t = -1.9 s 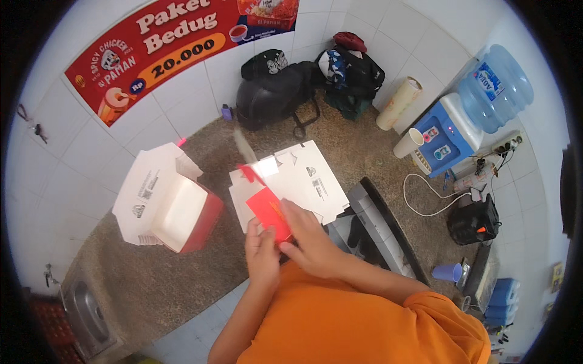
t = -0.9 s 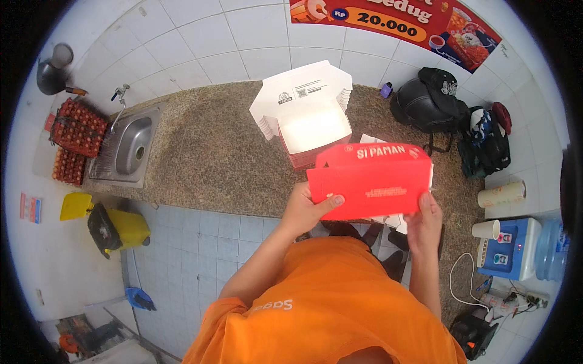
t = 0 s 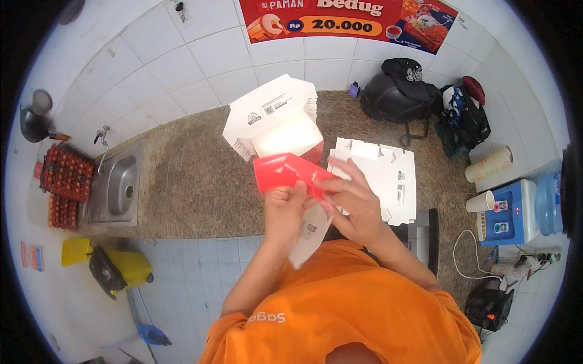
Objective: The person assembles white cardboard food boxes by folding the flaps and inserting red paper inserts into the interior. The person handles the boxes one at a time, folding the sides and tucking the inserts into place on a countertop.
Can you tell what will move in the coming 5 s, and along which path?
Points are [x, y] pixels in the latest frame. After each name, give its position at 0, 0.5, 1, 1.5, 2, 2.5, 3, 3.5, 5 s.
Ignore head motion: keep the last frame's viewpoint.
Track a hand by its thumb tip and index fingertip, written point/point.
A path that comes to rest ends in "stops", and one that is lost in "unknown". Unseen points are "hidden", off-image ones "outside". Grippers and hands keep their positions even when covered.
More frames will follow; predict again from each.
red and white cardboard food box: [296, 180] [339, 205] [325, 229] [320, 199] [284, 116] [281, 132] [275, 136] [285, 132] [285, 132]
red and white cardboard food box: [383, 175] [383, 175] [383, 175] [383, 175] [383, 175] [383, 175] [383, 175] [355, 181] [430, 157]
left hand: [297, 178]/[308, 175] [332, 233]/[328, 233] [331, 237]/[337, 205] [346, 234]/[330, 211] [265, 158]/[258, 145] [263, 163]/[262, 145] [423, 326]/[444, 301] [390, 290]/[394, 283] [370, 186]/[379, 179]
right hand: [325, 207]/[330, 202] [344, 216]/[350, 188] [345, 240]/[350, 238] [340, 158]/[338, 148] [310, 118]/[314, 103] [315, 116]/[313, 111] [305, 113]/[321, 122] [363, 215]/[351, 188] [373, 199]/[383, 175]

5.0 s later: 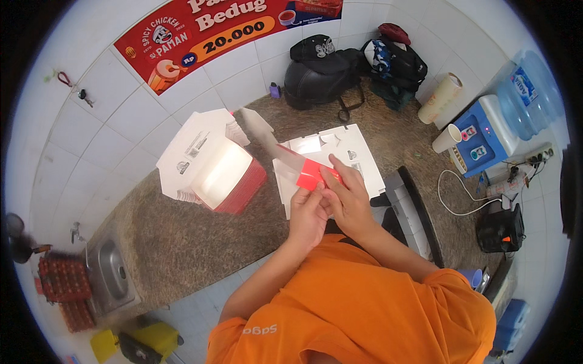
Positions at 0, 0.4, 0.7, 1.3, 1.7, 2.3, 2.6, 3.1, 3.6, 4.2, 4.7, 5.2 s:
red and white cardboard food box: [305, 169] [319, 196] [309, 221] [305, 189] [276, 184] [260, 203] [252, 199] [274, 198] [276, 256] [274, 236] [209, 155] [208, 163]
left hand: [314, 185]/[321, 173] [301, 205]/[309, 197] [296, 231]/[288, 207] [271, 210]/[261, 192] [259, 196]/[259, 182] [255, 190]/[263, 180] [257, 189]/[264, 180] [289, 220]/[288, 207] [298, 250]/[290, 227] [311, 261]/[279, 245] [208, 196]/[196, 186] [210, 201]/[200, 186]
right hand: [321, 197]/[320, 170] [333, 189]/[331, 163] [316, 224]/[315, 209] [360, 156]/[351, 159] [298, 227]/[303, 212] [286, 209]/[289, 186] [281, 210]/[285, 203] [290, 218]/[288, 183] [311, 253]/[306, 241] [293, 186]/[285, 179] [233, 143]/[234, 126] [237, 133]/[235, 130]

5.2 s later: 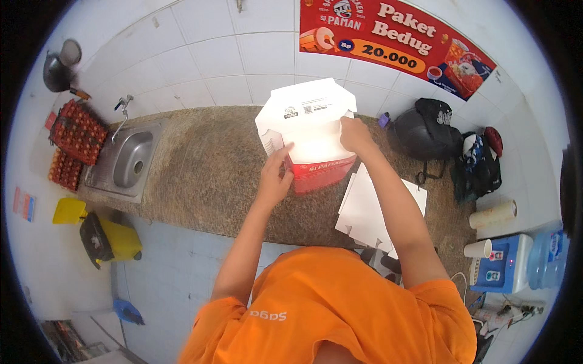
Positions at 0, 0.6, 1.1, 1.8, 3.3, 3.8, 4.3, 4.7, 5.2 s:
red and white cardboard food box: [372, 211] [372, 211] [381, 209] [378, 213] [354, 242] [339, 253] [358, 197] [344, 184] [345, 200]
left hand: [289, 169]/[291, 150] [287, 168]/[280, 153] [362, 226]/[365, 213] [381, 212]/[381, 209] [357, 231]/[365, 223] [346, 242]/[347, 208] [323, 205]/[321, 181] [332, 194]/[339, 185] [337, 199]/[343, 186]
right hand: [345, 132]/[344, 128] [344, 135]/[351, 133] [371, 239]/[368, 232] [387, 226]/[401, 227] [376, 250]/[379, 223] [359, 265]/[362, 240] [414, 210]/[410, 202] [338, 239]/[358, 227] [421, 210]/[402, 192]

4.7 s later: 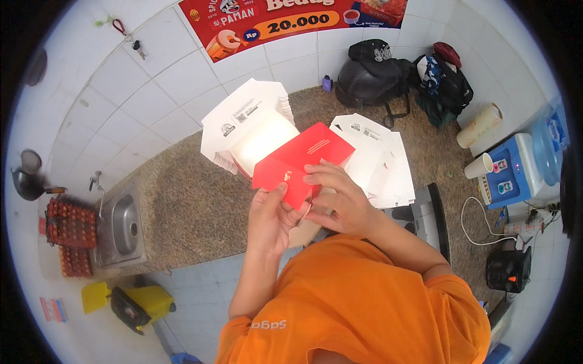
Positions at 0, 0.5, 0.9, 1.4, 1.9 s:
red and white cardboard food box: [302, 164] [309, 180] [284, 173] [334, 202] [321, 201]
left hand: [281, 182]/[287, 170] [284, 185]/[287, 170] [275, 176]/[284, 167] [327, 224]/[328, 216] [319, 207]/[301, 177]
right hand: [307, 221]/[318, 203] [370, 160]/[346, 149] [315, 207]/[315, 196] [339, 205]/[339, 177] [339, 202]/[340, 202]

